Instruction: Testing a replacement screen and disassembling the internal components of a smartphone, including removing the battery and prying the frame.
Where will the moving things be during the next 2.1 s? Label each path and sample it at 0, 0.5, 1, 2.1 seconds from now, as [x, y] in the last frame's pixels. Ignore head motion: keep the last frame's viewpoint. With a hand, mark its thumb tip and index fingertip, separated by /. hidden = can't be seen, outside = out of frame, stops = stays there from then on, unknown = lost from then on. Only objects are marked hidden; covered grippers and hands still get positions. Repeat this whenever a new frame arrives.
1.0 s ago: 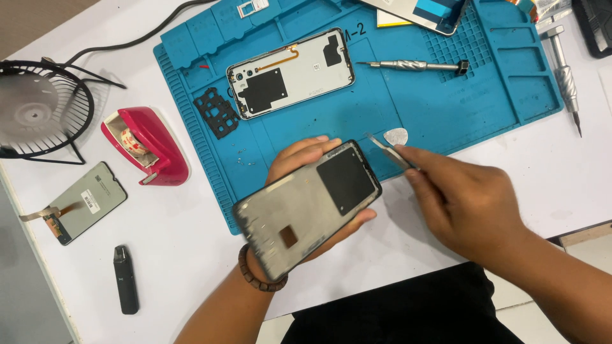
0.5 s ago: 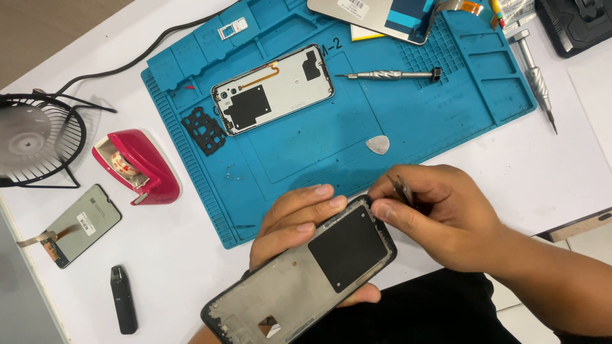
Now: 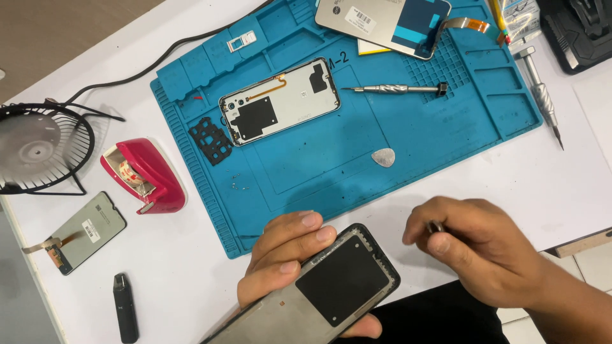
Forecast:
black and grey phone frame: [304, 304] [291, 286] [281, 282] [346, 187]
silver tweezers: [435, 228] hidden hidden [505, 167]
left hand: [379, 334]/[296, 270] [376, 295]/[293, 237] [357, 293]/[280, 230] [278, 226]/[217, 167]
right hand: [430, 233]/[411, 236] [436, 195]/[412, 197] [456, 123]/[466, 117] [380, 208]/[353, 182]

